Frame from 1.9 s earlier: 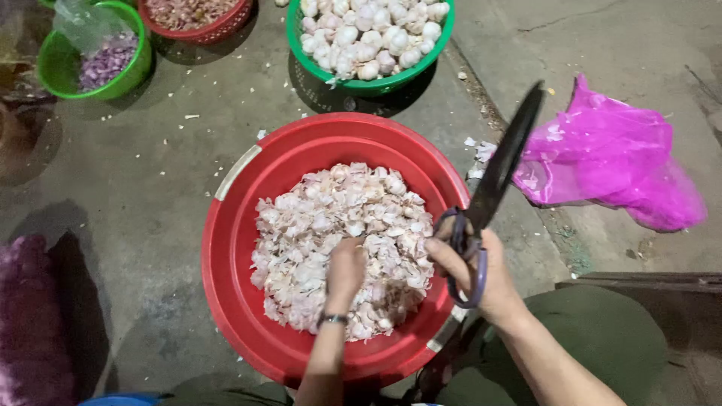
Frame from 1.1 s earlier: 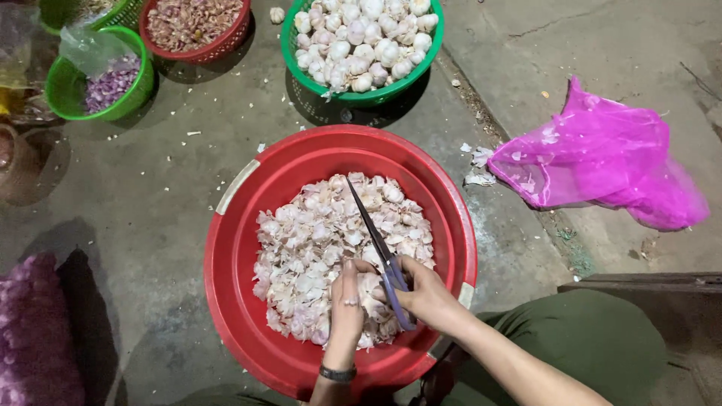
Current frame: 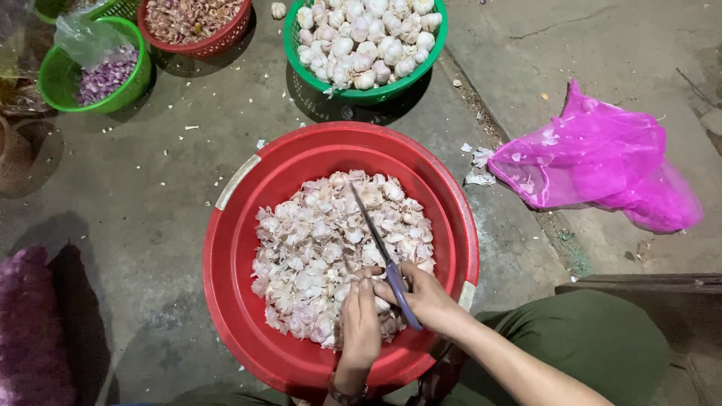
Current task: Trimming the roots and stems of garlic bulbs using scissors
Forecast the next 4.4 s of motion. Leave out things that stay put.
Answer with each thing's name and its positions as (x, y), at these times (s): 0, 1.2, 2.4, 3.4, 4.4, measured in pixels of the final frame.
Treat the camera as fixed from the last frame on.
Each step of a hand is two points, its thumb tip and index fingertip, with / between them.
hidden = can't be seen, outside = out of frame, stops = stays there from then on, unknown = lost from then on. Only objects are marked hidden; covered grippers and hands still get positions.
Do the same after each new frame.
large scissors with purple handles: (387, 259) (399, 255) (419, 236) (414, 255) (423, 248)
white garlic bulb: (379, 298) (378, 296) (380, 280) (383, 283) (394, 284)
left hand: (362, 283)/(381, 270) (358, 284)/(384, 272) (381, 306)/(368, 261) (363, 282)/(373, 258) (394, 317)/(385, 264)
right hand: (378, 289)/(388, 287) (391, 299)/(389, 278) (396, 290)/(398, 263) (403, 278)/(411, 272) (420, 278)/(421, 260)

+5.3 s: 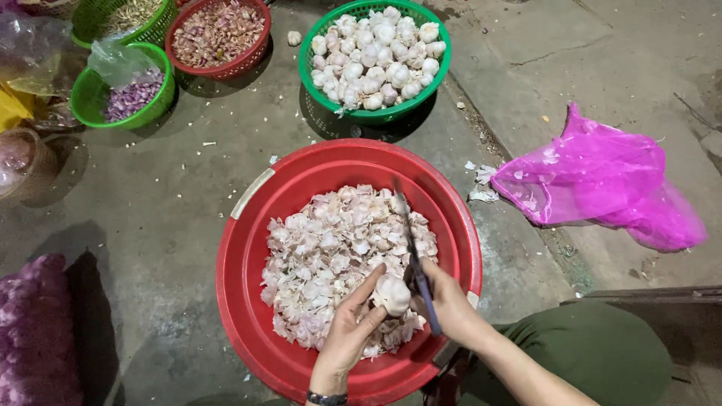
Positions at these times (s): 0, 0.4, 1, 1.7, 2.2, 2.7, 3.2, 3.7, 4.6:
large scissors with purple handles: (414, 262) (421, 248) (407, 279) (399, 304) (436, 244) (436, 222) (426, 216) (401, 257) (401, 275)
white garlic bulb: (391, 295) (391, 291) (355, 280) (341, 320) (286, 319) hidden hidden hidden hidden
left hand: (388, 314)/(380, 270) (384, 307)/(371, 266) (361, 297)/(346, 263) (346, 339)/(353, 288) (297, 328)/(281, 306) (307, 300)/(312, 277) (389, 267)/(386, 252) (355, 270)/(380, 272) (391, 323)/(381, 299)
right hand: (409, 301)/(408, 281) (403, 285)/(405, 276) (414, 308)/(438, 279) (416, 325)/(432, 282) (435, 271)/(455, 253) (431, 257)/(458, 244) (424, 248)/(447, 236) (391, 287)/(402, 277) (388, 306)/(390, 284)

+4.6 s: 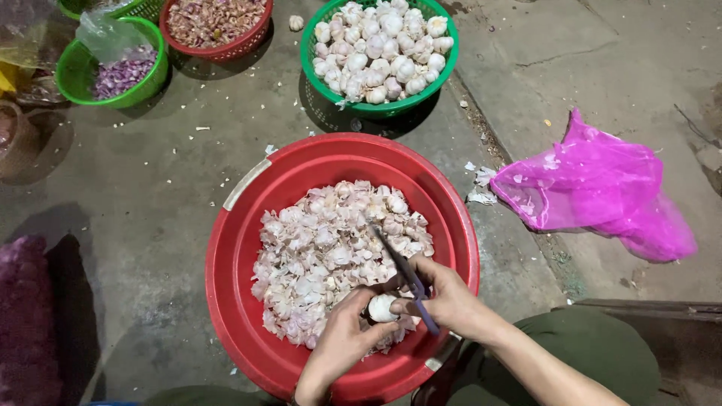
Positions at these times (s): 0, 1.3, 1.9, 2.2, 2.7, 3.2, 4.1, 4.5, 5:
large scissors with purple handles: (410, 280) (411, 269) (423, 258) (426, 257) (429, 255) (418, 259) (425, 256) (432, 253) (408, 265)
white garlic bulb: (382, 308) (387, 305) (387, 308) (389, 303) (394, 295) (383, 296) (388, 303) (394, 297) (356, 279)
left hand: (396, 327)/(386, 302) (375, 296)/(392, 278) (342, 290)/(359, 290) (377, 303)/(379, 283) (378, 304)/(365, 292) (362, 294)/(383, 277) (380, 318)/(379, 271) (391, 316)/(384, 274) (343, 288)/(349, 258)
right hand: (395, 310)/(397, 288) (396, 312)/(389, 286) (402, 307)/(404, 289) (400, 306)/(408, 292) (398, 310)/(413, 294) (412, 306)/(411, 283) (404, 303)/(410, 288) (408, 304)/(420, 294) (414, 301)/(422, 286)

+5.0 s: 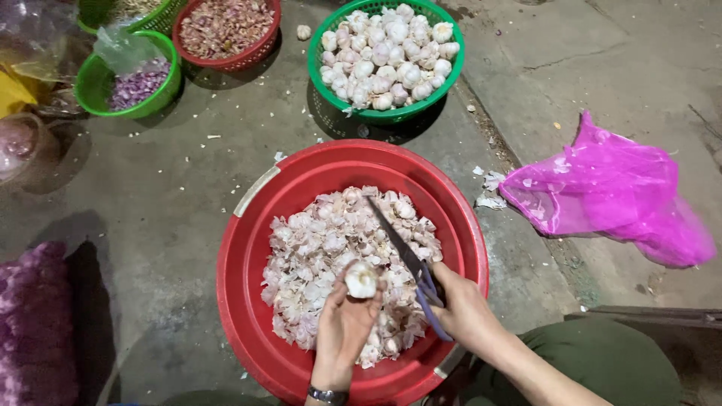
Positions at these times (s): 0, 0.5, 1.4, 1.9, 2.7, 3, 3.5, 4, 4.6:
large scissors with purple handles: (413, 265) (393, 297) (408, 282) (406, 282) (448, 232) (451, 238) (457, 240) stops
white garlic bulb: (361, 280) (331, 268) (336, 284) (334, 284) hidden hidden hidden hidden hidden
white garlic bulb: hidden hidden hidden hidden (374, 254) (380, 266) (376, 289) hidden hidden
left hand: (348, 288)/(354, 259) (336, 293)/(312, 261) (309, 278)/(343, 261) (314, 275)/(337, 271) (383, 260)/(374, 246) (365, 259)/(378, 245) (372, 270)/(380, 267) (374, 266)/(374, 264) (375, 320)/(372, 334)
right hand: (419, 301)/(427, 286) (399, 325)/(419, 292) (410, 312)/(436, 301) (409, 312)/(437, 299) (440, 263)/(460, 257) (441, 263)/(457, 261) (448, 268)/(460, 266) stops

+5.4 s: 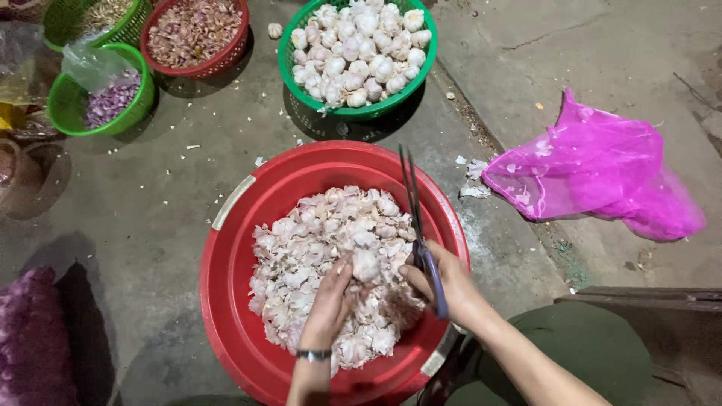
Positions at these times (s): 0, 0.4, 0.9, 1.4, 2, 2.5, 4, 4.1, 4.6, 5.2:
large scissors with purple handles: (420, 239) (402, 252) (404, 257) (392, 288) (399, 271) (392, 279) (393, 284) (390, 294) (391, 296) (374, 288)
white garlic bulb: (365, 265) (373, 295) (366, 301) (368, 310) (365, 296) (383, 313) (329, 287) (322, 284) (339, 292) (369, 324)
left hand: (351, 266)/(355, 252) (349, 300)/(356, 276) (369, 322)/(366, 293) (374, 322)/(357, 284) (356, 310)/(350, 273) (364, 313)/(374, 302) (342, 302)/(316, 264) (336, 302)/(310, 264) (344, 306)/(331, 273) (358, 308)/(372, 300)
right hand: (404, 273)/(412, 271) (386, 292)/(389, 283) (387, 306)/(384, 282) (379, 314)/(380, 289) (393, 307)/(401, 285) (387, 309)/(395, 303) (398, 319)/(419, 294) (395, 326)/(415, 285) (385, 321)/(413, 309) (389, 325)/(392, 309)

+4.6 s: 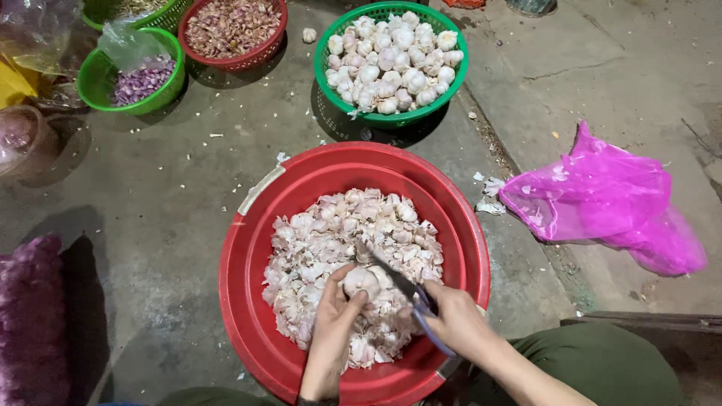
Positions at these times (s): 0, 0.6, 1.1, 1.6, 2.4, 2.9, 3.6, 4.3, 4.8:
large scissors with purple handles: (411, 293) (397, 283) hidden hidden (406, 250) (410, 240) (408, 235) (400, 243) (405, 241)
white garlic bulb: (361, 284) (387, 319) outside hidden hidden hidden hidden hidden hidden
left hand: (366, 298)/(353, 266) (378, 302)/(391, 296) outside outside (347, 295)/(346, 282) (360, 299)/(360, 294) (357, 283)/(364, 261) (335, 270)/(346, 252) (367, 330)/(365, 330)
right hand: (404, 316)/(431, 308) (409, 321)/(413, 304) (399, 317)/(394, 282) unknown

